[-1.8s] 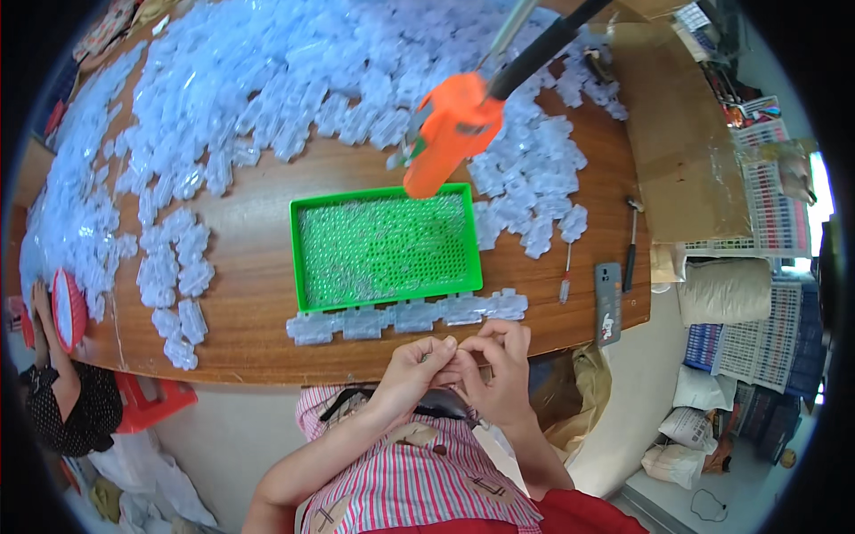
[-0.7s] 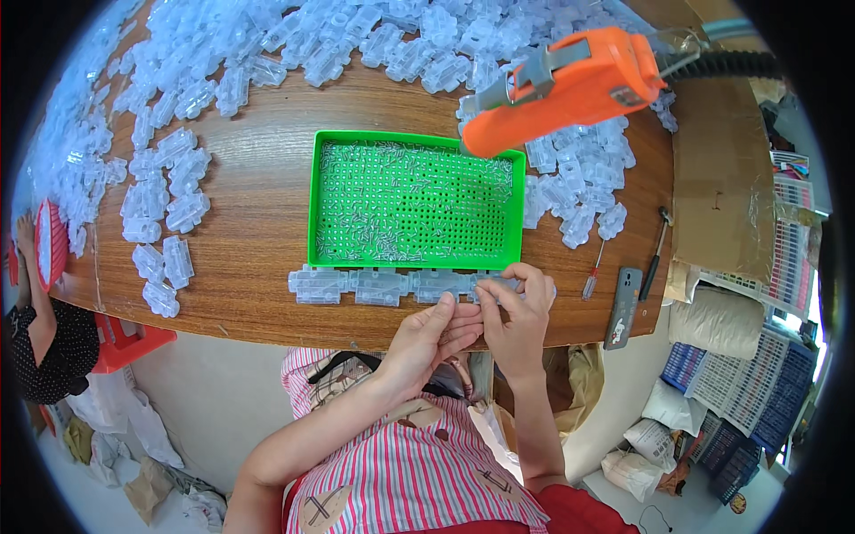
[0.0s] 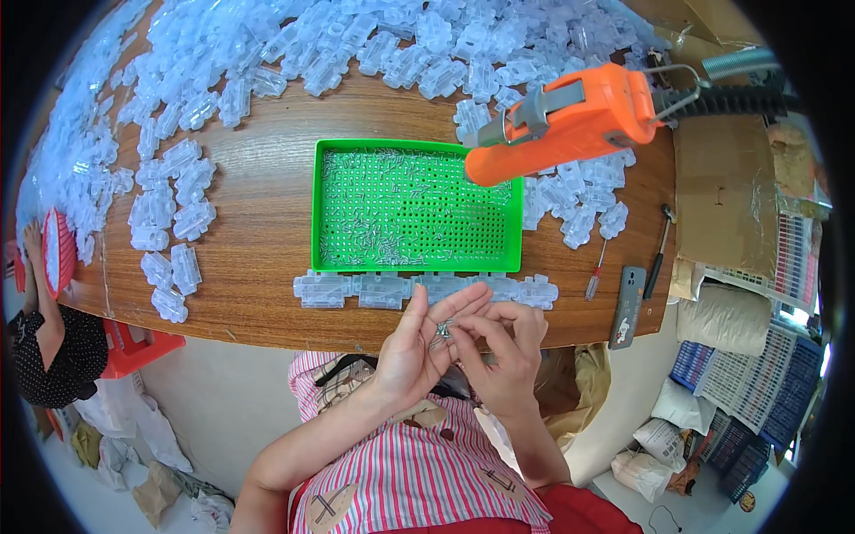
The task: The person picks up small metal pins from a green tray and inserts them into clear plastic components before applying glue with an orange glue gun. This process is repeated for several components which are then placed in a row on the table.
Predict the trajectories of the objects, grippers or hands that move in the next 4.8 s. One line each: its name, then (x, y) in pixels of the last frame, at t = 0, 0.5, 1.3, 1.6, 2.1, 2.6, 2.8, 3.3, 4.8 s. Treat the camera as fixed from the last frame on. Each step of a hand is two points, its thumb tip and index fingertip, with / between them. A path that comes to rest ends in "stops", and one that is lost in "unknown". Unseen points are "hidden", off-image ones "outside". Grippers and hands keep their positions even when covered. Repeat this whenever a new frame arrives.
handful of small metal pins: (442, 331) (449, 330) hidden hidden hidden (436, 327) (436, 327) (422, 351) hidden
left hand: (414, 284)/(477, 287) (443, 286)/(479, 290) (457, 317)/(463, 328) (431, 302)/(455, 328) (433, 295)/(458, 321) (398, 272)/(480, 285) (398, 276)/(473, 284) (425, 302)/(449, 320) unknown
right hand: (458, 335)/(465, 322) (472, 327)/(482, 321) (471, 336)/(476, 323) (477, 297)/(481, 292) (471, 297)/(473, 288) (459, 323)/(463, 313) (449, 322)/(456, 313) (474, 295)/(482, 289) (458, 289)/(451, 276)

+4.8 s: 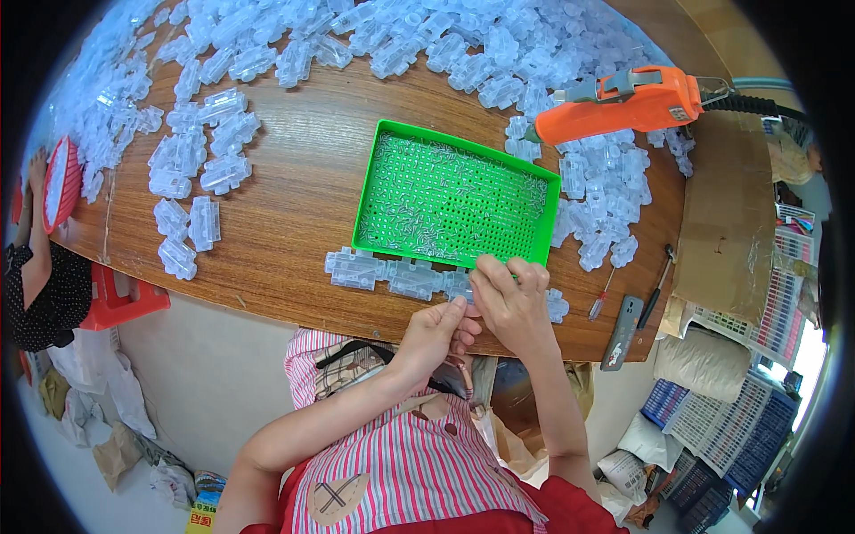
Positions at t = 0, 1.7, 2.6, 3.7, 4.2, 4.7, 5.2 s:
right hand: (480, 291)/(477, 278) (477, 292)/(478, 286) (469, 294)/(466, 281) (432, 331)/(443, 327) (437, 323)/(448, 316) (458, 323)/(462, 311) (450, 305)/(454, 297)

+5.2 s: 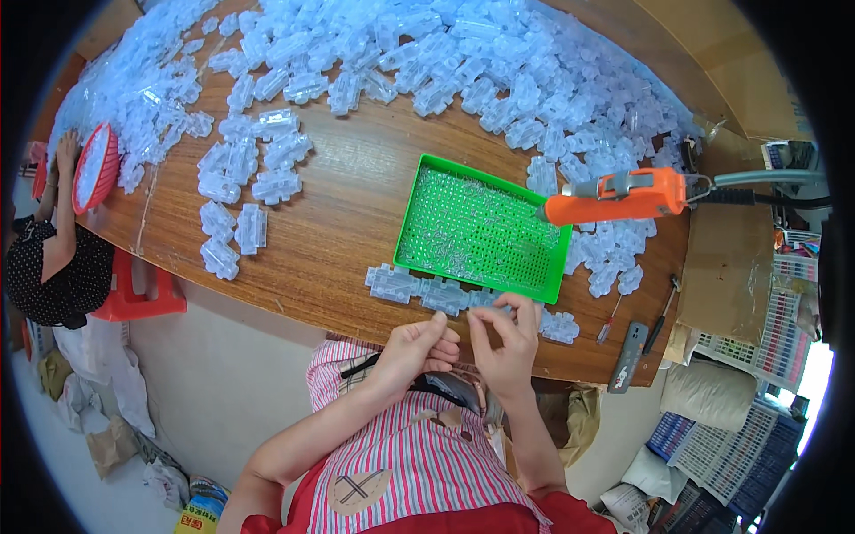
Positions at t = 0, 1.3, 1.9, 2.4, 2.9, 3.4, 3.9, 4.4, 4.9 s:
left hand: (440, 314)/(454, 337) (408, 289)/(475, 311) (412, 292)/(469, 294) (445, 317)/(454, 328) (433, 304)/(455, 333) (435, 303)/(459, 332) (399, 292)/(460, 310) (402, 288)/(461, 296) (436, 300)/(457, 306)
right hand: (473, 322)/(477, 314) (474, 340)/(475, 332) (459, 346)/(462, 335) (463, 333)/(469, 326) (459, 295)/(458, 287) (460, 294)/(455, 286) (470, 315)/(468, 304) (448, 340)/(442, 326) (452, 325)/(454, 316)

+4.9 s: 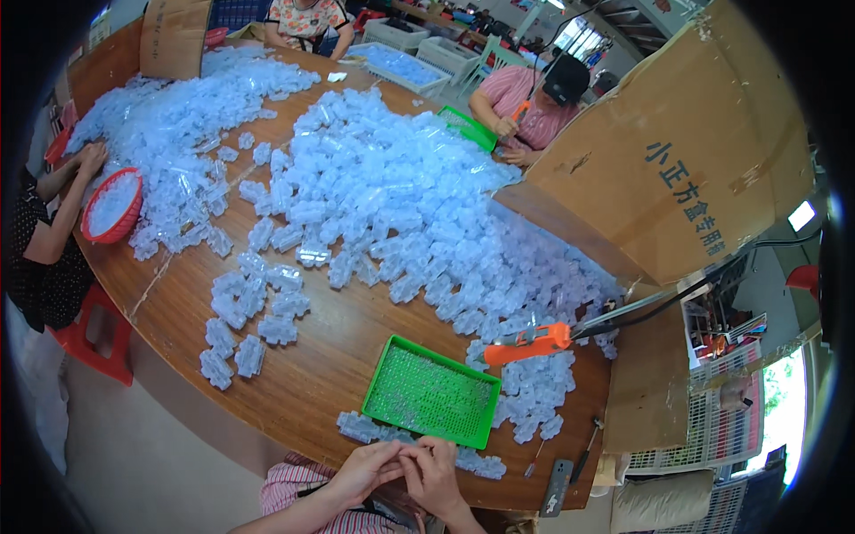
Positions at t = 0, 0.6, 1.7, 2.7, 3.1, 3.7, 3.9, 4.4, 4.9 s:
handful of small metal pins: hidden hidden hidden hidden (350, 459) (360, 459) (364, 460) (376, 457) (375, 456)
left hand: (391, 442)/(406, 448) (390, 448)/(399, 463) (380, 445)/(394, 461) (355, 434)/(377, 458) (340, 424)/(376, 450) (350, 425)/(385, 449) (353, 425)/(388, 451) (351, 417)/(401, 432) (352, 419)/(402, 423)
right hand: (402, 459)/(405, 453) (407, 453)/(412, 448) (397, 457)/(401, 449) (384, 435)/(383, 429) (481, 518)/(463, 525) outside outside (448, 497)/(442, 483) (391, 463)/(393, 454)

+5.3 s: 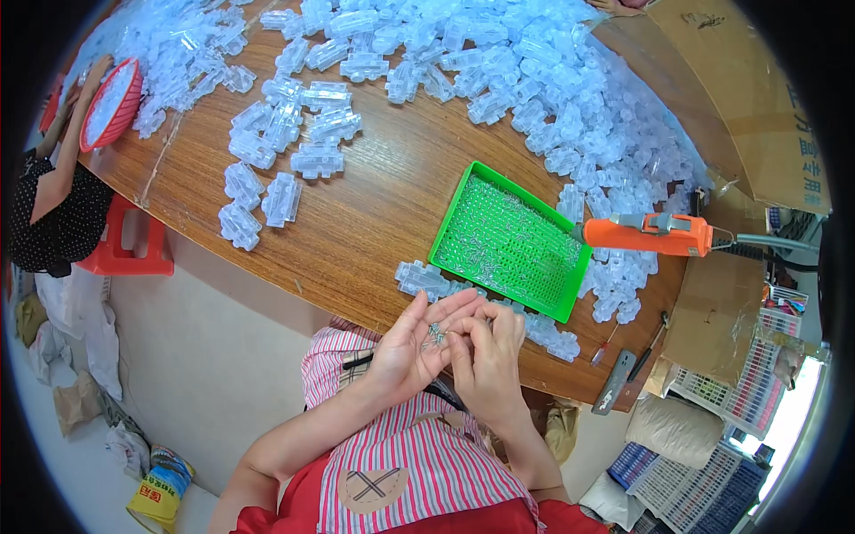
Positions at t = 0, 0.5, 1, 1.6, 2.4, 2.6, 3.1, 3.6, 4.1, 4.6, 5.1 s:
handful of small metal pins: (436, 334) hidden hidden hidden (399, 327) (400, 316) (405, 309) hidden hidden hidden (452, 246)
left hand: (416, 290)/(468, 293) (444, 314)/(456, 324) (414, 292)/(433, 325) (417, 289)/(432, 321) (387, 281)/(429, 311) (369, 267)/(436, 277) (371, 264)/(438, 266) (413, 290)/(425, 302) (401, 284)/(427, 318) (403, 286)/(426, 317) (442, 203)/(480, 226)
right hand: (452, 339)/(458, 329) (462, 326)/(468, 316) (443, 279)/(447, 271) (439, 277)/(436, 271) (458, 274)/(454, 260) (450, 312)/(449, 301) (421, 324)/(421, 311) (433, 306)/(436, 297) (421, 274)/(423, 268) (420, 277)/(421, 270) (448, 364)/(463, 373)

